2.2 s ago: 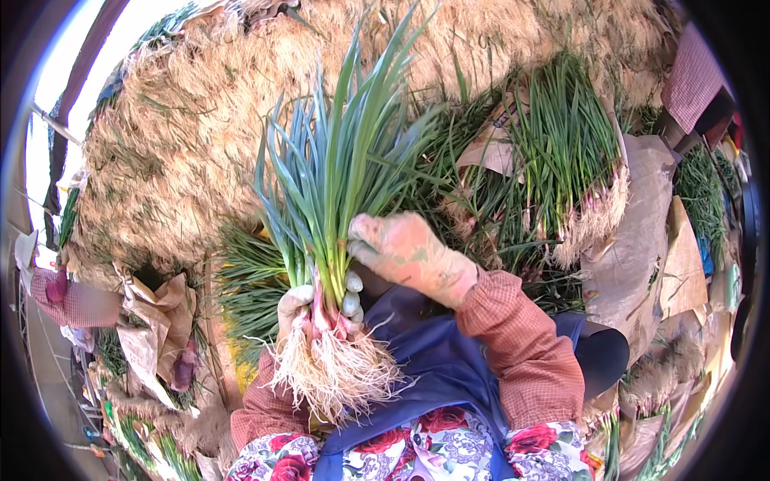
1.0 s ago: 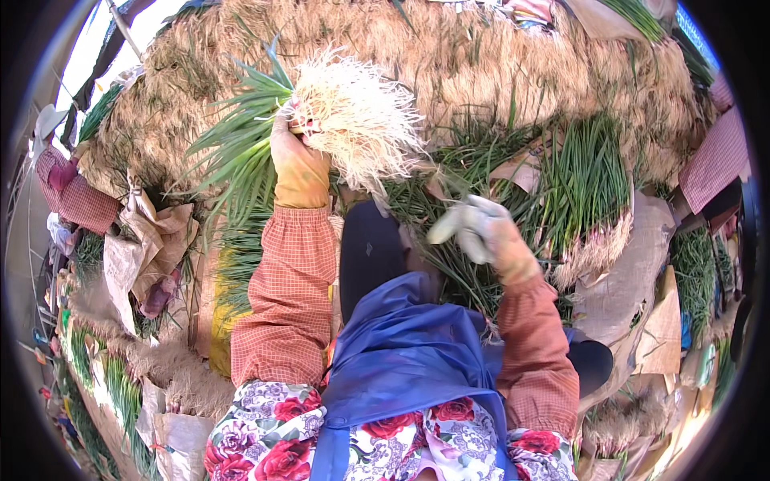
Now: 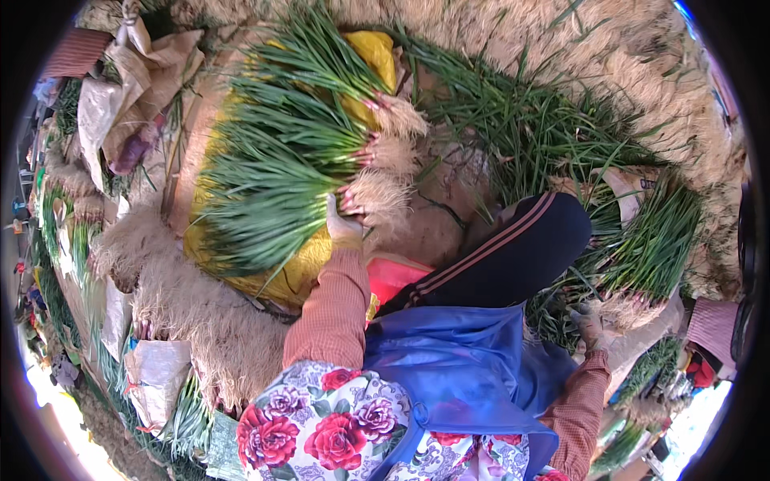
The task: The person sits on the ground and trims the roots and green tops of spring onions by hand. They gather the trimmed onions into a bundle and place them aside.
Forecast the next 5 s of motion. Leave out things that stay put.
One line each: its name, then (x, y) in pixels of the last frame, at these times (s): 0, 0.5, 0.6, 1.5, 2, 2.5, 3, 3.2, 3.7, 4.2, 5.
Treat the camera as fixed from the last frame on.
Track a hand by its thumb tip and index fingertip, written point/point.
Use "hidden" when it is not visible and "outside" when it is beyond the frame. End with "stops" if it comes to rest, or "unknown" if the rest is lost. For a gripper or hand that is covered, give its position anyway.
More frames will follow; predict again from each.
large bunch of spring onions: (307, 207) (316, 192) (316, 195) (356, 167) (370, 159) stops
smaller bunch of spring onions: hidden hidden hidden hidden hidden hidden hidden hidden (627, 279) (602, 275) (599, 260)
left hand: (321, 199)/(333, 194) (325, 215)/(324, 215) (319, 222)/(320, 227) (350, 180)/(353, 165) (335, 189)/(336, 191) (526, 147)/(519, 157) (598, 296)/(608, 298) (592, 245)/(607, 246) (615, 289)/(622, 278) (588, 286)/(590, 280) (591, 283)/(595, 273)
right hand: (569, 309)/(566, 304) (553, 314)/(550, 310) (555, 312)/(551, 307) (541, 323)/(539, 317) (537, 324)/(535, 316) (555, 310)/(552, 305) (548, 276)/(551, 266) (599, 292)/(605, 282) (611, 302)/(614, 303) (588, 288)/(585, 290) (572, 292)/(573, 294)

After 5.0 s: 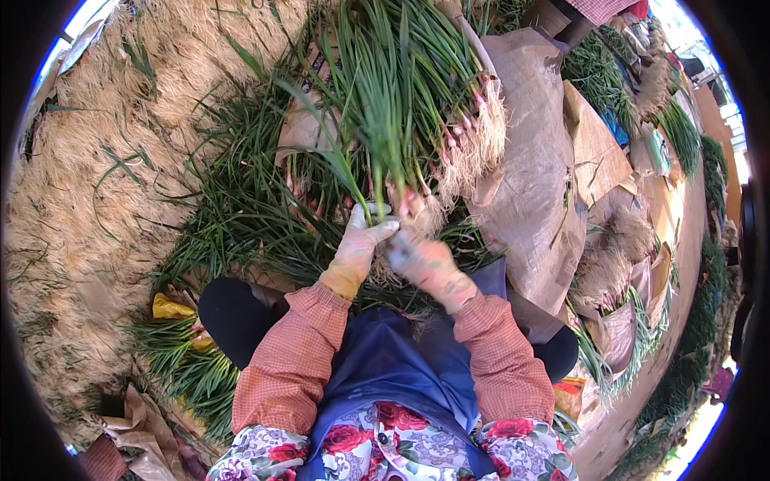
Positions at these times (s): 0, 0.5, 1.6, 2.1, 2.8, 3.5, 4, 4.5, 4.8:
smaller bunch of spring onions: (363, 202) (346, 220) (363, 218) (362, 217) (357, 223) (358, 221) (360, 219) (285, 208) (332, 197)
left hand: (387, 226)/(381, 209) (359, 234)/(361, 221) (384, 242)/(377, 221) (375, 241)/(362, 225) (375, 244)/(376, 235) (370, 246)/(371, 242) (371, 243)/(381, 243) (312, 232)/(329, 222) (375, 218)/(375, 203)
right hand: (389, 252)/(401, 242) (385, 224)/(381, 229) (385, 216)/(388, 206) (431, 198)/(418, 177) (388, 218)/(383, 219) (379, 231)/(377, 230) (390, 207)/(387, 201) (410, 266)/(414, 250) (413, 208)/(424, 202)

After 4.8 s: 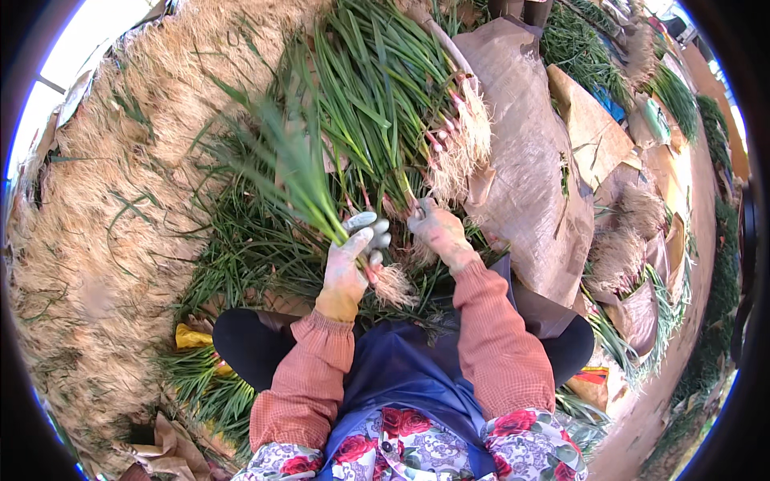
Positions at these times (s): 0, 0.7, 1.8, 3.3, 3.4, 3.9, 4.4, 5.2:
smaller bunch of spring onions: (327, 216) (352, 232) (367, 239) (337, 247) (337, 248) (338, 249) (340, 249) (335, 243)
left hand: (371, 231)/(370, 217) (382, 247)/(374, 248) (380, 268)/(374, 255) (372, 265)/(358, 257) (373, 264)/(358, 256) (376, 269)/(368, 258) (370, 262)/(369, 252) (362, 255)/(364, 254)
right hand: (414, 216)/(425, 209) (422, 206)/(409, 202) (420, 195)/(413, 191) (394, 229)/(384, 228) (401, 229)/(393, 235) (359, 232)/(360, 225) (365, 238)/(363, 229) (350, 241)/(355, 233)

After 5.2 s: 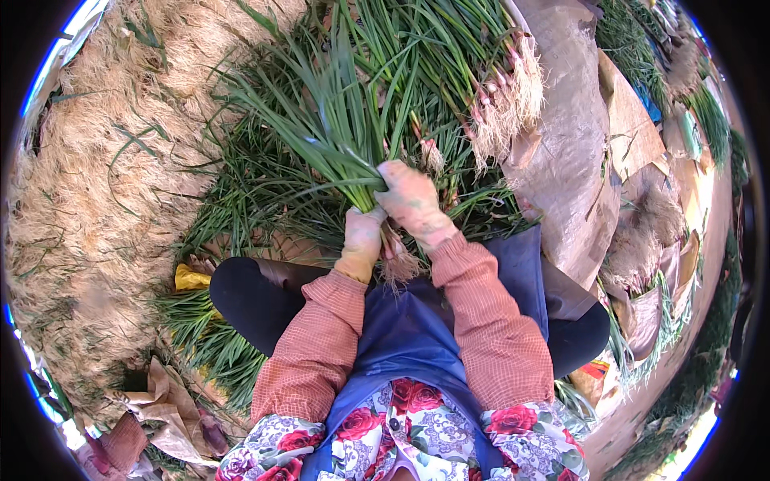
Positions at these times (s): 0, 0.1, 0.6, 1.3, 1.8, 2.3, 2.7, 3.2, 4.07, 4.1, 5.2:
smaller bunch of spring onions: (359, 186) (349, 184) (339, 190) (289, 164) (299, 156) (319, 167) (352, 178) (354, 191) (300, 186) (306, 181) (343, 180)
left hand: (385, 203)/(387, 202) (377, 200)/(381, 200) (372, 205)/(373, 195) (311, 178)/(319, 152) (323, 161)/(334, 142) (355, 181)/(359, 168) (388, 205)/(384, 199) (384, 216)/(389, 200) (347, 196)/(335, 176) (360, 194)/(350, 171) (383, 197)/(379, 194)
right hand: (376, 186)/(381, 178) (387, 185)/(386, 181) (404, 180)/(398, 184) (441, 246)/(445, 230) (415, 152)/(421, 145) (420, 169)/(421, 168) (384, 166)/(395, 163) (385, 161)/(370, 170) (459, 118)/(425, 110) (439, 123)/(419, 115) (424, 143)/(404, 138)

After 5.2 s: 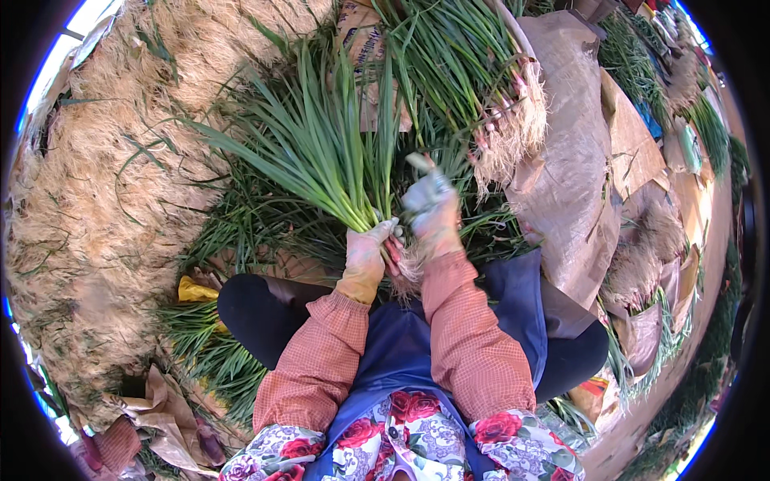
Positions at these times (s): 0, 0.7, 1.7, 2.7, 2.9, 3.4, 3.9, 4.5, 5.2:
smaller bunch of spring onions: (351, 202) (358, 209) (351, 214) (359, 182) (361, 186) (354, 204) (291, 210) (308, 179) (361, 227)
left hand: (389, 220)/(386, 217) (387, 230)/(388, 231) (376, 235)/(384, 230) (387, 206)/(393, 191) (386, 213)/(388, 202) (389, 227)/(386, 221) (335, 249)/(334, 225) (339, 187)/(349, 173) (391, 246)/(398, 231)
right hand: (430, 168)/(411, 162) (382, 197)/(386, 188) (381, 211)/(382, 209) (426, 173)/(434, 173) (409, 226)/(407, 226) (430, 178)/(414, 166) (424, 243)/(422, 231) (469, 145)/(469, 130) (416, 196)/(406, 209)

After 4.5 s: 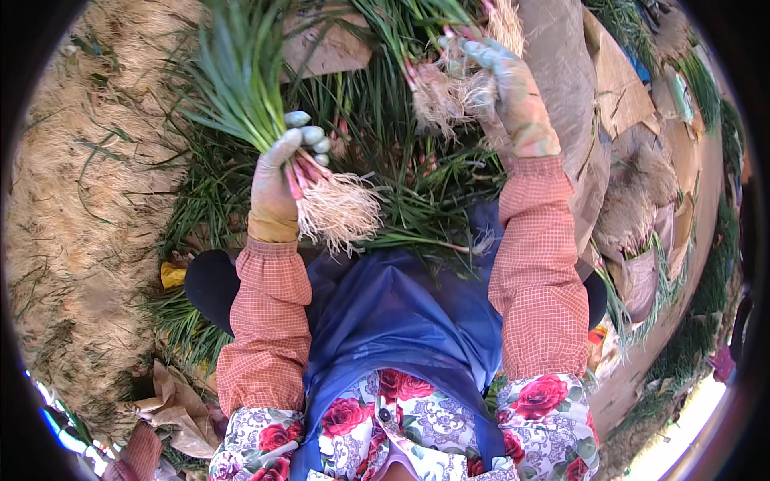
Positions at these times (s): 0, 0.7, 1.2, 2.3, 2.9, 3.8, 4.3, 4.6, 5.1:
smaller bunch of spring onions: (265, 126) (331, 172) (273, 109) (316, 178) (243, 198) (285, 137) (341, 131) (339, 139) (336, 136)
thin single spring onion: hidden hidden hidden (381, 129) (407, 109) hidden hidden hidden hidden
left hand: (299, 131)/(311, 114) (365, 191)/(373, 175) (303, 121)/(316, 117) (351, 197)/(352, 186) (284, 207)/(280, 195) (336, 155)/(338, 125) (383, 158)/(383, 141) (377, 167)/(377, 151) (368, 154)/(377, 157)
right hand: (448, 76)/(449, 62) (390, 133)/(381, 150) (388, 73)/(374, 94) (361, 155)/(362, 154) (423, 170)/(410, 165) (427, 92)/(436, 79) (408, 186)/(401, 178) (407, 171)/(398, 167) (394, 108)/(385, 118)

